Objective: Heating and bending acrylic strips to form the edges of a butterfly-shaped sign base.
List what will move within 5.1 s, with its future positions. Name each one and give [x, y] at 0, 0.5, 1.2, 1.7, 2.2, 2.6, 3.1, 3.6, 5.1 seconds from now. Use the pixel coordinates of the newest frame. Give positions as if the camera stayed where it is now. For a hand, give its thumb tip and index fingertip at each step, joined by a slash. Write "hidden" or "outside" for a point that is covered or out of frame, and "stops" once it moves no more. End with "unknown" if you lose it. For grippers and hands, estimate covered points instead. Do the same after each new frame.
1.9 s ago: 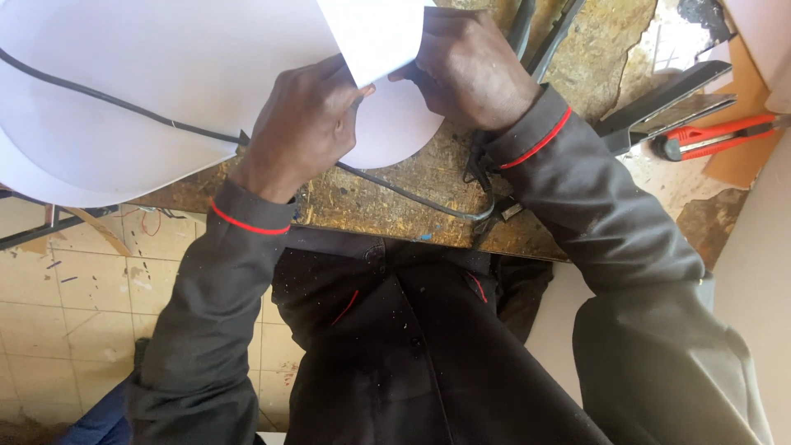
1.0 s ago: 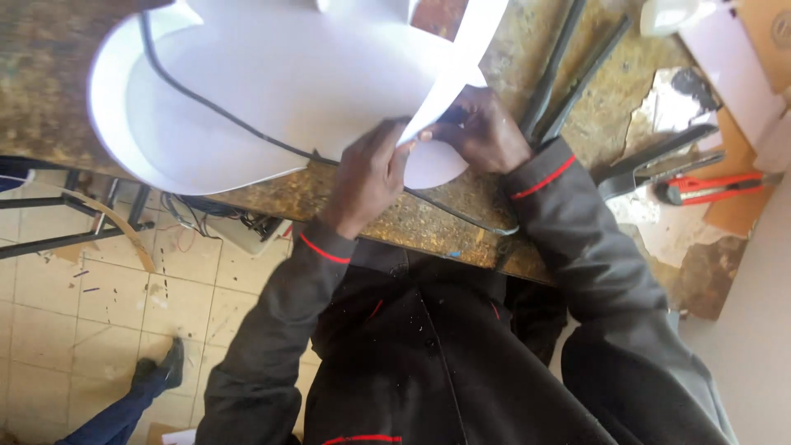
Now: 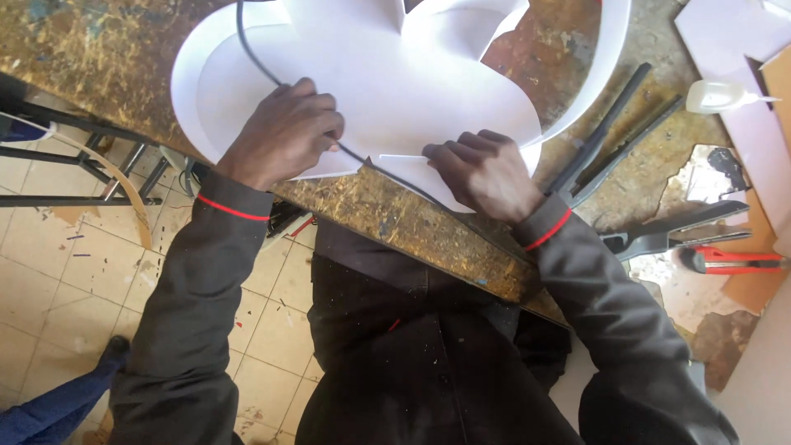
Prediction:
long white acrylic strip: [599, 68] [556, 61] [532, 62] [596, 39] [592, 2] [536, 15] [537, 33] [614, 41] [458, 66]
black power cable: [346, 150] [347, 47] [347, 47] [379, 91] [339, 170] [442, 14] [378, 77] stops
white butterfly-shaped sign base: [371, 87] [371, 87] [371, 87] [371, 87] [371, 87] [371, 87] [371, 87] [371, 87] [313, 95]
left hand: [337, 144]/[335, 141] [344, 110]/[351, 114] [349, 131]/[356, 96] [324, 64]/[341, 81] [310, 133]/[318, 126] [446, 94]/[439, 22] [414, 201]/[452, 160] [348, 158]/[379, 147] [284, 184]/[298, 177]
right hand: [430, 156]/[431, 157] [424, 140]/[408, 151] [449, 163]/[448, 170] [542, 146]/[533, 140] [512, 104]/[529, 77] [433, 150]/[437, 119] [483, 146]/[474, 130] [498, 139]/[507, 121] [353, 136]/[339, 151]

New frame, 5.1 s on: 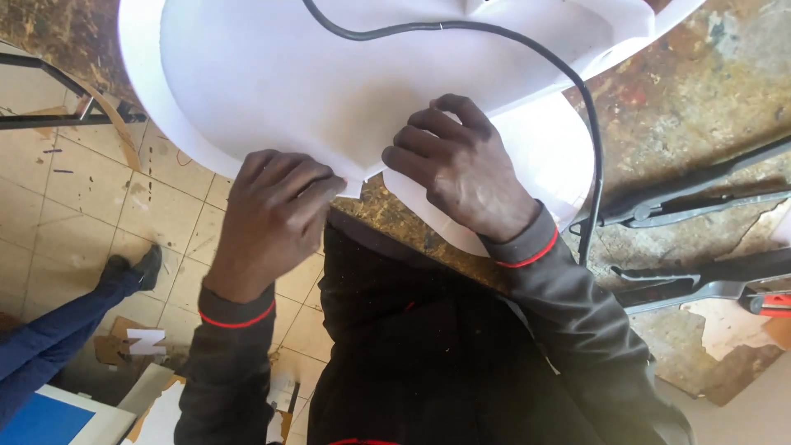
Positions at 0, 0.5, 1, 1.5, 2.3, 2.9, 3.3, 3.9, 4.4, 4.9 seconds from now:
long white acrylic strip: [581, 68] [577, 64] [571, 73] [569, 82] [572, 94] [567, 97] [559, 103] [543, 103] stops
left hand: [322, 188]/[341, 183] [338, 177]/[356, 190] [335, 180]/[357, 188] [329, 189]/[359, 188] [344, 181]/[355, 185] [352, 184]/[361, 185] [346, 183]/[358, 194] [350, 185]/[359, 191] stops
right hand: [415, 137]/[397, 157] [400, 145]/[396, 164] [400, 147]/[402, 166] [407, 151]/[410, 173] [402, 153]/[406, 173] [402, 162]/[405, 176] stops

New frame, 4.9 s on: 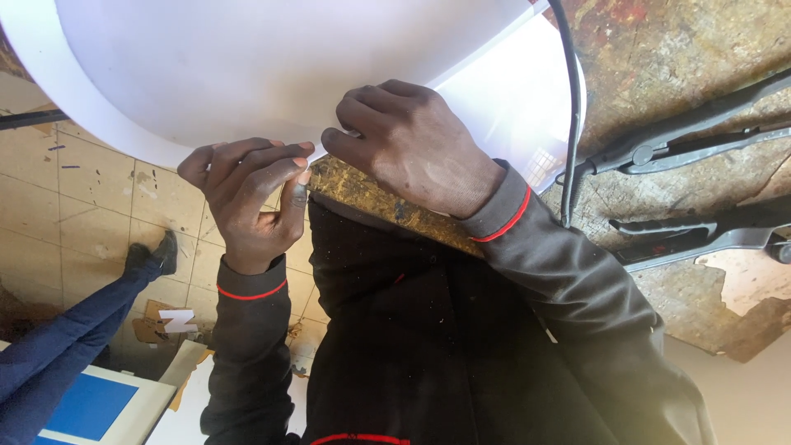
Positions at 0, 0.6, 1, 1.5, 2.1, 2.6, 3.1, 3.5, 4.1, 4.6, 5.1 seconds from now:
long white acrylic strip: [509, 32] [510, 31] [509, 30] [508, 31] [508, 30] [507, 30] [509, 38] [509, 38] [513, 36] outside outside
left hand: [297, 160]/[306, 165] [294, 160]/[305, 167] [295, 160]/[304, 169] [297, 160]/[305, 168] [295, 162]/[303, 166] [294, 162]/[302, 166] [293, 160]/[304, 167] [293, 160]/[304, 166] [317, 180]/[313, 166] [480, 246]/[476, 162] [530, 228]/[541, 144]
right hand: [345, 126]/[348, 140] [350, 121]/[352, 142] [349, 120]/[355, 142] [348, 120]/[354, 143] [349, 120]/[354, 141] [350, 120]/[353, 141] [355, 123]/[362, 147] [350, 124]/[358, 145] [339, 137]/[349, 144] [470, 210]/[450, 201] [602, 244]/[662, 203]

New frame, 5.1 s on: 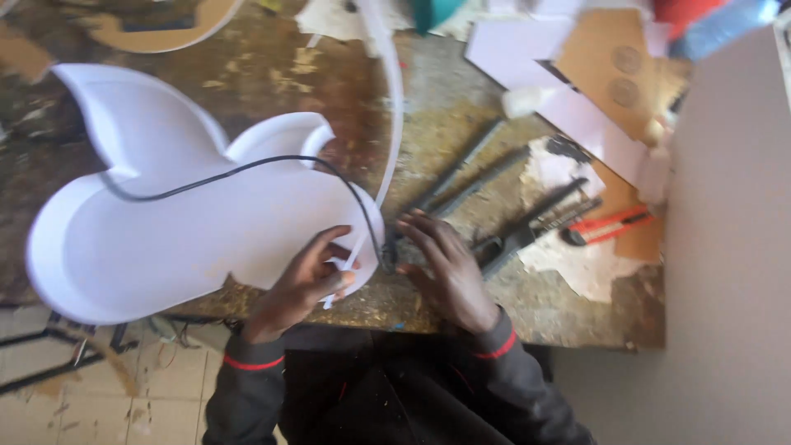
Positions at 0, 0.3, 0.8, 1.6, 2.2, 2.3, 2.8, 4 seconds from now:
long white acrylic strip: [394, 99] [387, 72] [373, 76] [396, 83] [383, 48] [377, 44] [373, 26] outside
short-nozzle glue bottle: [525, 101] [525, 101] [525, 101] [525, 101] [525, 101] [525, 101] [537, 115] [616, 133]
long-nozzle glue bottle: [655, 176] [655, 176] [655, 176] [655, 176] [655, 176] [655, 176] [655, 176] [670, 152]
slim black flat iron: [457, 185] [457, 185] [483, 192] [478, 207] stops
left hand: [353, 276]/[349, 228] [386, 272]/[379, 211] [387, 223]/[372, 172] [387, 199]/[400, 179] [398, 178]/[386, 148] stops
right hand: [397, 267]/[400, 226] [414, 272]/[406, 240] [445, 257]/[429, 245] [412, 232]/[421, 219] [433, 199]/[442, 190] [485, 139]/[493, 116] [543, 109]/[539, 110] [647, 162]/[689, 133]

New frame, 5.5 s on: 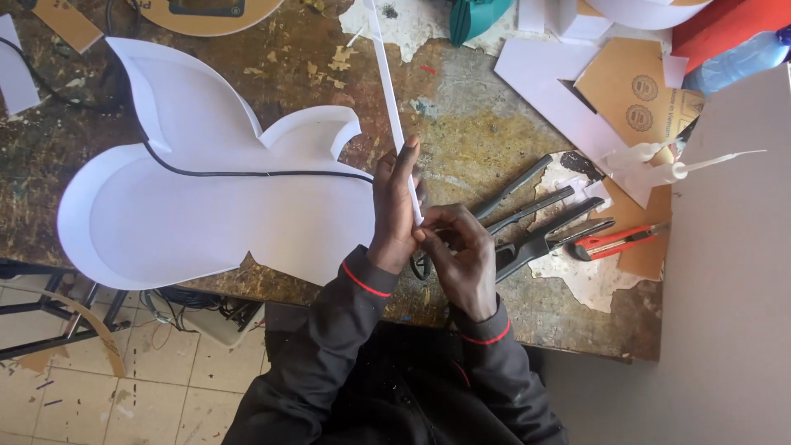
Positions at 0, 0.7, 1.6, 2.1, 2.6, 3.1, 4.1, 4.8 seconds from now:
long white acrylic strip: [386, 80] [357, 61] [291, 14] [302, 15] [328, 67] [352, 72] [367, 72] [344, 75]
flat metal file: hidden [59, 30] [63, 16] [48, 29] [303, 212] [351, 223] [391, 251] [370, 269]
left hand: [415, 134]/[412, 149] [371, 139]/[381, 136] [112, 66]/[91, 56] [106, 77]/[108, 88] [313, 233]/[323, 250] [348, 156]/[354, 153] [390, 136]/[395, 133] [357, 133]/[373, 128]
right hand: [416, 229]/[422, 216] [384, 226]/[381, 204] [260, 192]/[259, 187] [271, 195]/[276, 186] [332, 211]/[370, 157] [351, 223]/[346, 198] [408, 236]/[396, 205] [388, 267]/[391, 222]

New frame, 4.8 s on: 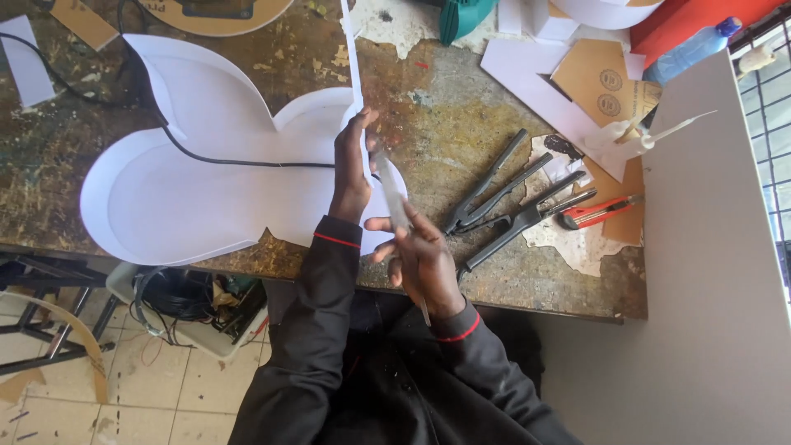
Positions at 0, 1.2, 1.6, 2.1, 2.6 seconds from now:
long white acrylic strip: [353, 62] [348, 15] [347, 36] [333, 35] [334, 37]
flat metal file: [395, 204] [376, 110] [361, 108] [355, 100] [361, 110]
left hand: [366, 113]/[378, 113] [362, 68]/[382, 60] [351, 68]/[370, 55] [337, 64]/[358, 53] [339, 64]/[365, 58]
right hand: [400, 228]/[399, 193] [373, 159]/[376, 132] [364, 162]/[366, 133] [363, 160]/[358, 146] [366, 160]/[365, 133]

